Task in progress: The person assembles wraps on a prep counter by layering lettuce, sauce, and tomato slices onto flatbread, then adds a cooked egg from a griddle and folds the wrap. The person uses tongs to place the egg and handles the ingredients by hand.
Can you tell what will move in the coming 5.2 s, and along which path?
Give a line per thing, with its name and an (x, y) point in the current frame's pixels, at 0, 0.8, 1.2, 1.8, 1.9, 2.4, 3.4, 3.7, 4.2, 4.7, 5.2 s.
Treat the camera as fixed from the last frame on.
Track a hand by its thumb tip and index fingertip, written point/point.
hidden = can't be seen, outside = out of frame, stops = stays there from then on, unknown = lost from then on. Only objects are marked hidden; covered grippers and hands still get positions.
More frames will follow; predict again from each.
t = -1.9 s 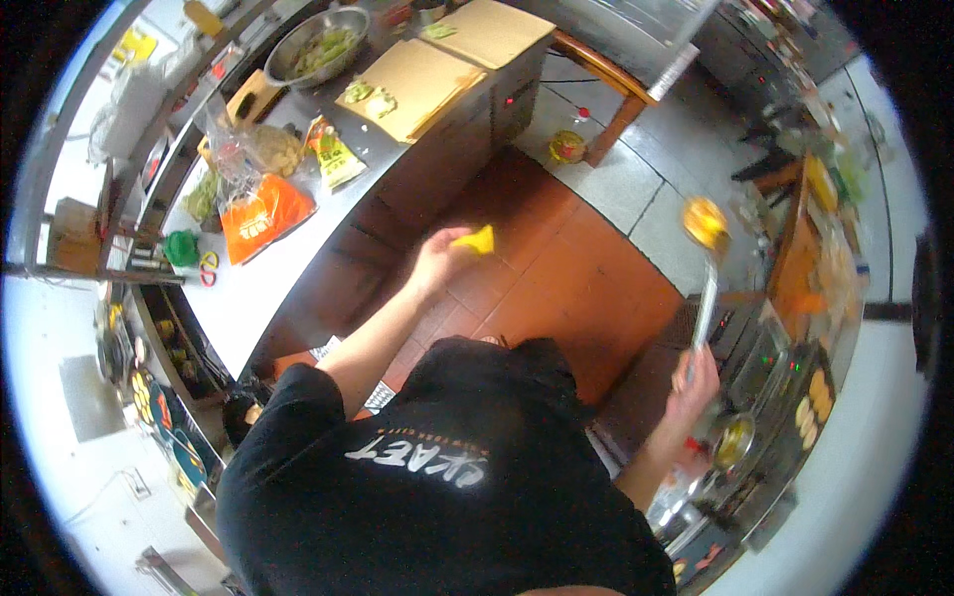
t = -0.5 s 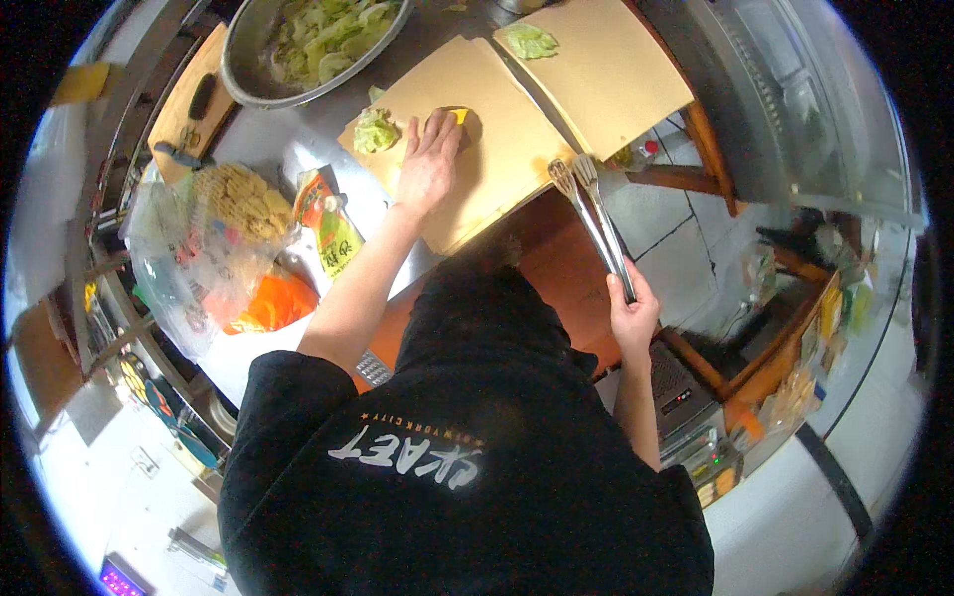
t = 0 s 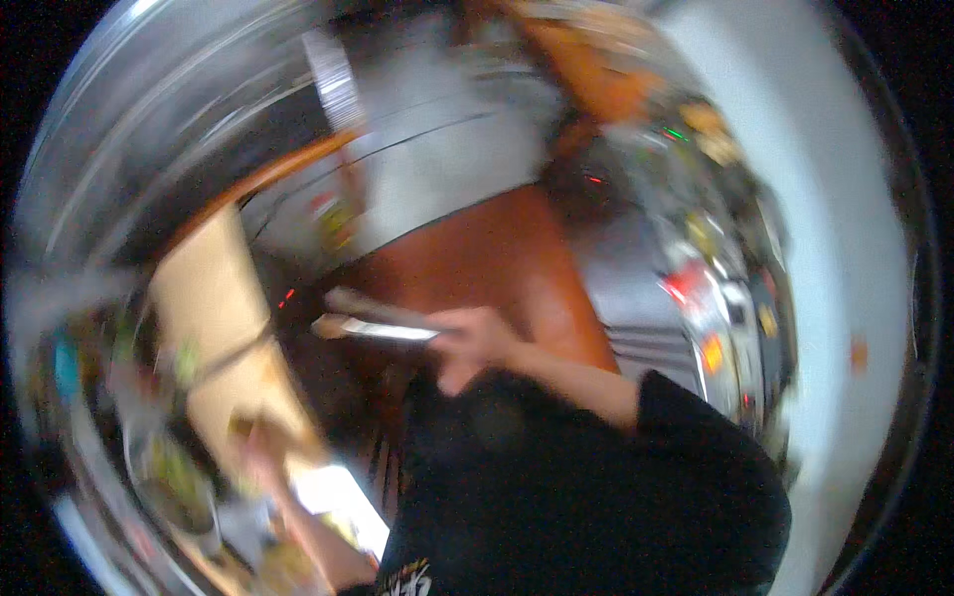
pale lettuce leaves with sauce: (245, 428) (245, 428) (245, 428) (234, 422) (220, 410) (222, 387) (219, 382) (218, 399) stops
pickle slices: hidden hidden hidden hidden hidden hidden hidden (193, 557) (208, 545) (197, 501) (187, 426)
left hand: (260, 424)/(241, 415) (394, 406)/(378, 400) (271, 428)/(245, 428) (257, 417)/(243, 412) (244, 406)/(229, 405) (248, 366)/(226, 369) (248, 377)/(229, 383) (237, 390)/(221, 399) (304, 459)/(300, 462) (289, 466)/(286, 466) (251, 410)/(246, 412)
right hand: (437, 343)/(427, 321) (717, 308)/(719, 311) (607, 287)/(611, 286) (328, 277)/(322, 275) (303, 290)/(299, 290) (149, 319)/(151, 320) (128, 361)/(128, 361) (161, 479)/(158, 483) (213, 525)/(210, 538) (206, 541)/(206, 541) (209, 401)/(207, 398)

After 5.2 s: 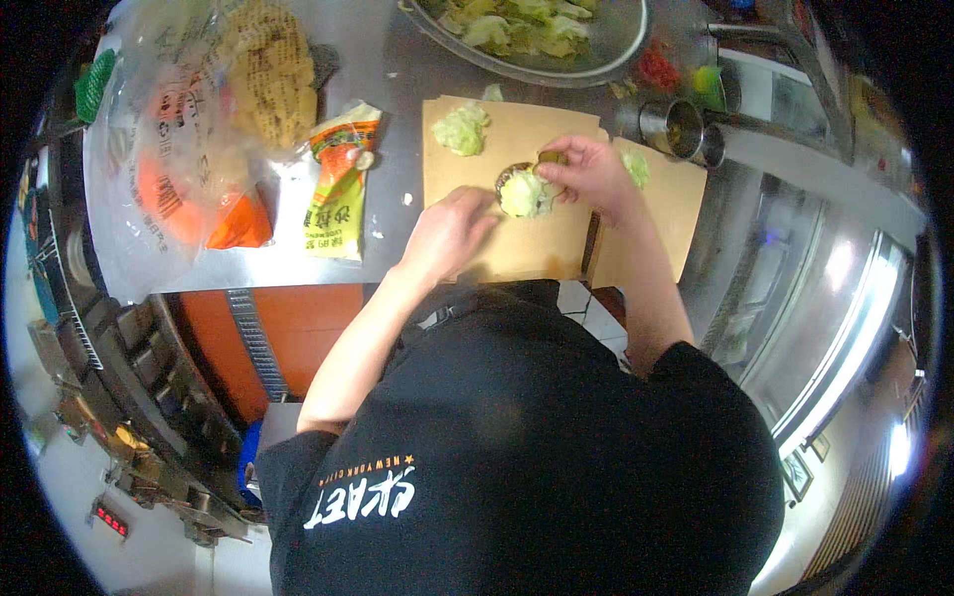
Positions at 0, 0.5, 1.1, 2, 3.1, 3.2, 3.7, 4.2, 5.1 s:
pale lettuce leaves with sauce: (522, 194) (522, 194) (522, 194) (522, 194) (522, 194) (522, 194) (522, 194) (539, 188) (477, 179)
pickle slices: (550, 159) (529, 189) (523, 186) (527, 196) (526, 203) (526, 206) (551, 211) (548, 228) (523, 188)
left hand: (491, 222)/(487, 198) (507, 205)/(501, 176) (498, 187)/(492, 179) (492, 187)/(494, 165) (513, 207)/(509, 187) (508, 212)/(502, 188) (508, 214)/(498, 208) (529, 230)/(537, 204) (463, 172)/(468, 151)
right hand: (534, 166)/(534, 151) (506, 192)/(503, 174) (525, 190)/(524, 178) (539, 170)/(527, 152) (535, 189)/(529, 173) (529, 202)/(527, 180) (532, 211)/(532, 199) (548, 224)/(540, 220) (525, 194)/(521, 186)

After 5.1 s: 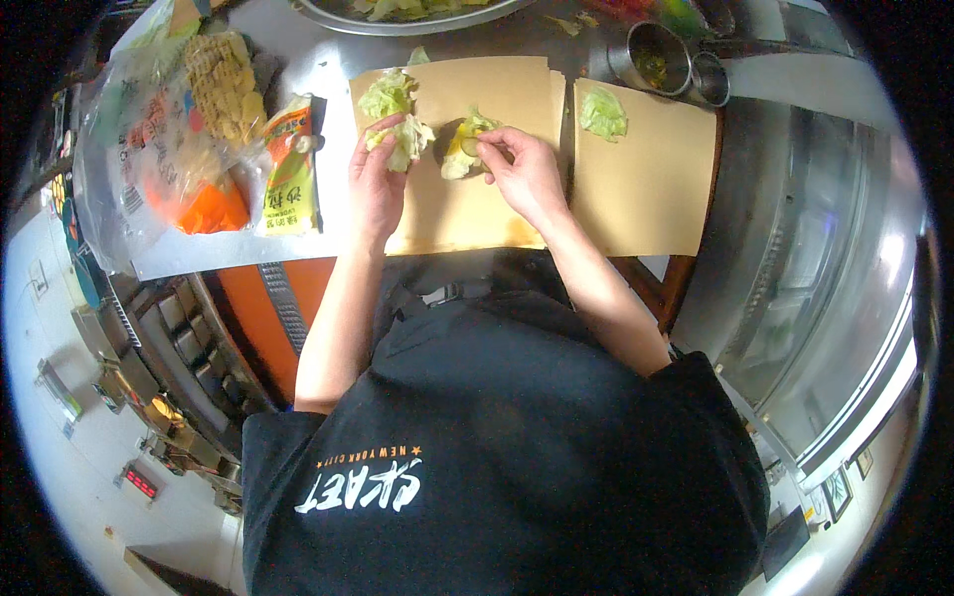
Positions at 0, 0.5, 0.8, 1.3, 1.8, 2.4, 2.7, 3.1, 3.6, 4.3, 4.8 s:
pale lettuce leaves with sauce: (400, 140) (435, 173) (462, 171) (447, 210) (443, 181) (461, 187) (447, 199) (451, 194) (392, 198) (422, 199) (414, 194)
pickle slices: (473, 146) (471, 152) (494, 129) (458, 149) (478, 148) (466, 148) stops
left hand: (389, 137)/(397, 115) (459, 181)/(443, 153) (460, 199)/(468, 163) (453, 216)/(459, 189) (436, 188)/(451, 146) (454, 197)/(468, 155) (442, 210)/(451, 172) (443, 200)/(455, 156) (407, 194)/(411, 172) (440, 196)/(434, 183) (423, 194)/(419, 177)
right hand: (479, 152)/(478, 146) (474, 150)/(477, 137) (501, 134)/(502, 131) (472, 152)/(473, 133) (480, 156)/(485, 139) (489, 134)/(493, 127) (482, 136)/(484, 128) (487, 164)/(491, 154) (483, 162)/(490, 161) (510, 165)/(516, 157) (500, 123)/(498, 106)

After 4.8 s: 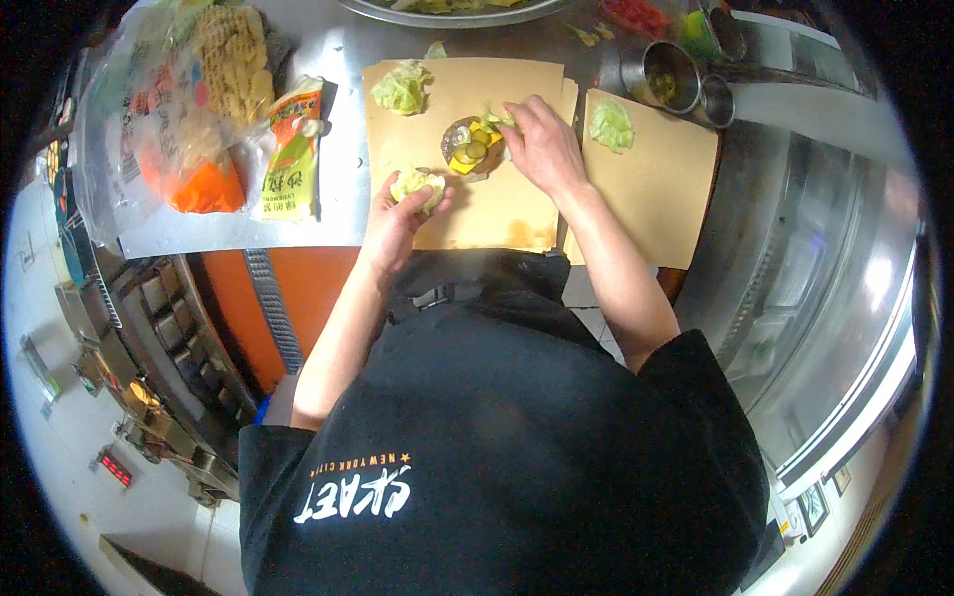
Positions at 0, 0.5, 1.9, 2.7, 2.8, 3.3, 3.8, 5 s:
pale lettuce leaves with sauce: (419, 188) (406, 157) (472, 154) stops
fry basket with red handle: hidden hidden hidden hidden hidden (99, 355) (99, 355) (88, 384)
left hand: (427, 189)/(423, 172) (405, 166)/(402, 140) (442, 170)/(442, 136) (416, 190)/(425, 162) (396, 209)/(403, 182) (241, 321)/(236, 314) (271, 399)/(270, 399) (265, 389)/(271, 385)
right hand: (509, 125)/(509, 108) (507, 121)/(503, 110) (483, 197)/(500, 193) (504, 157)/(504, 150) (513, 140)/(514, 131) (257, 203)/(263, 207) (114, 349)/(126, 340) (98, 375)/(102, 375)

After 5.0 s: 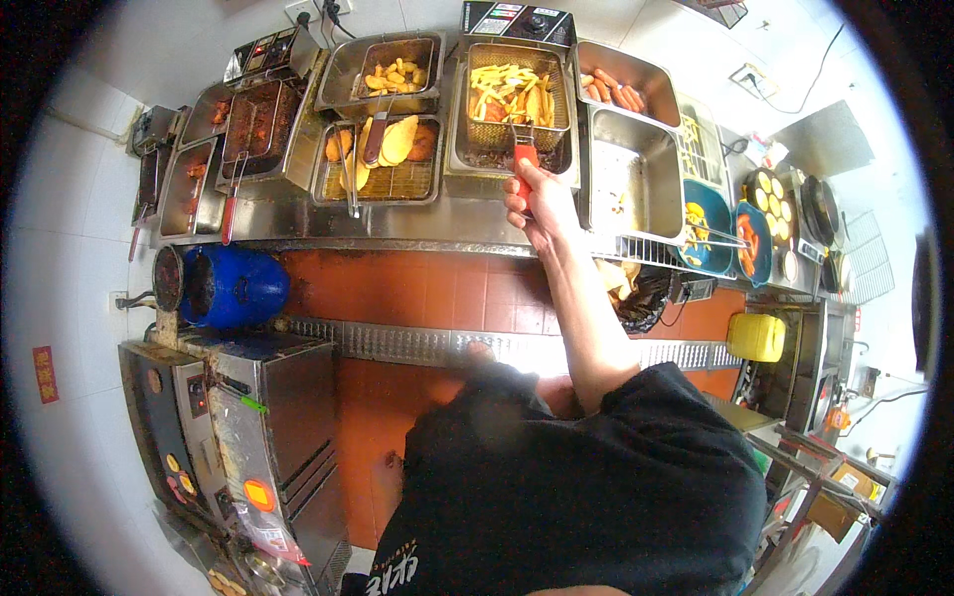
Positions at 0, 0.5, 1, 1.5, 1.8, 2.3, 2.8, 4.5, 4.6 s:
fry basket with red handle: (513, 95) (514, 96) (514, 99) (509, 116) (509, 116) (509, 116) hidden hidden hidden
left hand: (396, 455)/(393, 451) (381, 457)/(384, 456) (386, 457)/(388, 459) (377, 408)/(376, 409) (410, 392)/(408, 392) (537, 562)/(543, 559) (586, 588)/(586, 585) (600, 595)/(599, 590) (602, 594)/(602, 590)
right hand: (522, 160)/(509, 165) (521, 161)/(510, 167) (531, 158)/(513, 163) (492, 444)/(501, 434) (490, 536)/(491, 537) (500, 587)/(498, 585) outside outside outside

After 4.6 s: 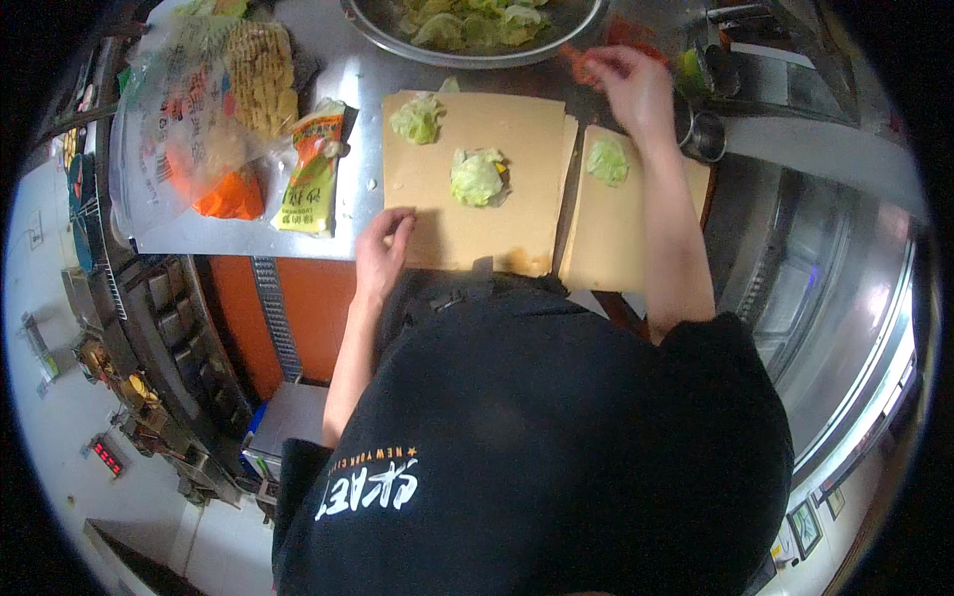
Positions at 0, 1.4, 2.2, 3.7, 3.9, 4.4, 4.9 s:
green lettuce clump: (417, 119) (445, 135) (490, 177) (481, 169) stops
tomato slices: (581, 64) (495, 179) stops
left hand: (407, 220)/(407, 213) (443, 165)/(473, 133) (492, 211)/(497, 158) (466, 215)/(479, 190) (466, 217)/(478, 193) (460, 214)/(469, 196) (443, 142)/(440, 129)
right hand: (590, 64)/(588, 54) (543, 181)/(538, 181) (510, 178)/(516, 153) (521, 178)/(533, 168) (520, 180)/(533, 169) (522, 173)/(536, 163) (538, 164)/(548, 156)

